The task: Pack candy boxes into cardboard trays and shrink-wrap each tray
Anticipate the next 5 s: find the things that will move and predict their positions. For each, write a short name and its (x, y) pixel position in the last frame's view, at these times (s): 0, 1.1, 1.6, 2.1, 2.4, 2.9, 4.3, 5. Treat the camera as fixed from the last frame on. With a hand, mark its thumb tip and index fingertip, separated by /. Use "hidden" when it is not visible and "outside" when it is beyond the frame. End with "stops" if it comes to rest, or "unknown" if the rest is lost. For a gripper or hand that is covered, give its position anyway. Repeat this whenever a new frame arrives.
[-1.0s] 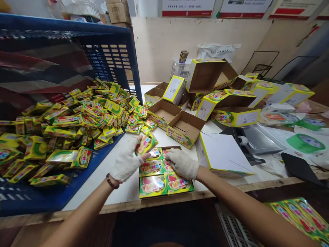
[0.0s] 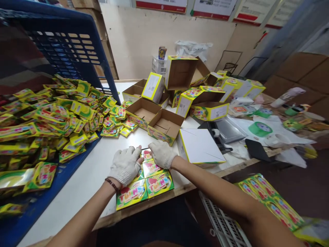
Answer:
clear plastic wrap cover: hidden hidden hidden (248, 143) (142, 168) (145, 175) (139, 172) (142, 173)
left hand: (140, 159)/(140, 149) (139, 162)/(141, 156) (139, 162)/(141, 156) (116, 146)/(124, 138) (104, 141)/(110, 137) (122, 153)/(122, 156) (165, 167)/(163, 152) (167, 170)/(164, 153)

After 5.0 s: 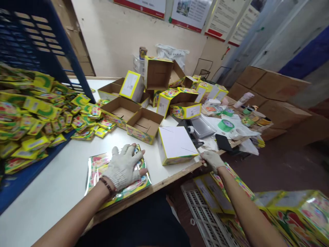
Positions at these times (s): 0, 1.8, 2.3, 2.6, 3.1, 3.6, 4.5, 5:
cardboard tray filled with candy boxes: (117, 176) (122, 162) (121, 160) (122, 161) (125, 161) (125, 162) (113, 167) (111, 170)
clear plastic wrap cover: (117, 174) (123, 160) (122, 158) (123, 159) (123, 161) (123, 161) (113, 165) (111, 168)
left hand: (145, 168)/(143, 151) (119, 185)/(126, 177) (118, 184)/(125, 178) (117, 184)/(125, 177) (116, 187)/(121, 174) (125, 192)/(130, 180) (94, 198)/(100, 180) (100, 204)/(108, 196)
right hand: (198, 151)/(203, 155) (202, 135)/(201, 140) unknown

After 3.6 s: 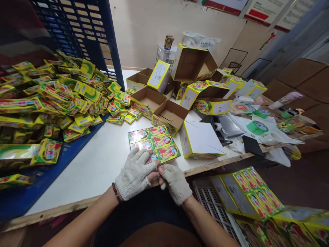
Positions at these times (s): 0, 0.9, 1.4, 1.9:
cardboard tray filled with candy boxes: (154, 147) (143, 149) stops
clear plastic wrap cover: (154, 145) (143, 148) stops
left hand: (156, 172)/(159, 162) (129, 172)/(134, 158) (134, 177)/(142, 172) (136, 178)/(142, 174)
right hand: (158, 167)/(158, 174) (211, 134)/(211, 134) (231, 138)/(230, 139) (227, 148)/(230, 156)

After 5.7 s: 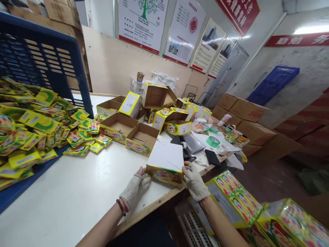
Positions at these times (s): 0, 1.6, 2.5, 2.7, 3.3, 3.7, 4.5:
yellow cardboard tray with white bottom: (166, 163) (99, 196) hidden hidden (138, 164) (141, 167) (141, 167)
stack of yellow-green candy boxes: hidden hidden hidden (55, 131) (52, 175) (78, 186) (67, 233)
left hand: (145, 164)/(152, 168) (30, 212)/(36, 196) (79, 124)/(70, 120) (78, 134)/(71, 133) (46, 196)/(44, 194) (71, 210)/(74, 190) (45, 239)/(52, 240)
right hand: (182, 165)/(182, 162) (116, 167)/(107, 169) unknown

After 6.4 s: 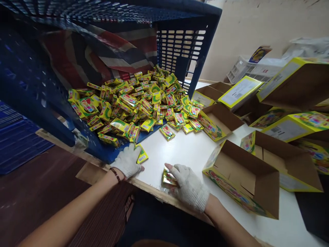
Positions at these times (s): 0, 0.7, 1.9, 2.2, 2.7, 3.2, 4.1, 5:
yellow cardboard tray with white bottom: (243, 178) (243, 178) (243, 174) (225, 178) (219, 187) (219, 186) (217, 186) (221, 187)
stack of yellow-green candy boxes: (170, 178) hidden (248, 167) (210, 181) (216, 181) (199, 180) (197, 180) (199, 183)
left hand: (145, 164)/(141, 154) (164, 139)/(168, 138) (200, 153)/(199, 148) (199, 163)/(197, 157) (190, 175)/(186, 164) (189, 175)/(186, 164) (191, 184)/(185, 167) (193, 194)/(194, 183)

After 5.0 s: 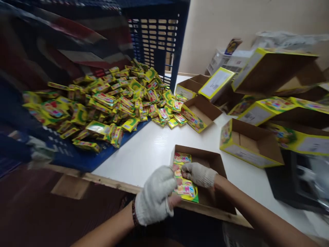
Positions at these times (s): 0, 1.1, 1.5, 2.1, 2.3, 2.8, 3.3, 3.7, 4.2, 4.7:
yellow-green candy box: (116, 136) (110, 134) (168, 153) (189, 155) (181, 156) (168, 158) stops
small bunch of yellow-green candy boxes: hidden (131, 125) (131, 125) (131, 125) (131, 125) (131, 125) (129, 124) (159, 129) (163, 128) (166, 138)
left hand: (175, 190)/(177, 178) (114, 135)/(106, 138) (160, 153)/(159, 144) (194, 185)/(182, 180) (195, 195)/(181, 184) unknown
right hand: (183, 175)/(183, 178) (182, 166)/(180, 166) (184, 152)/(182, 143) (192, 153)/(187, 148) (185, 154)/(183, 155) unknown

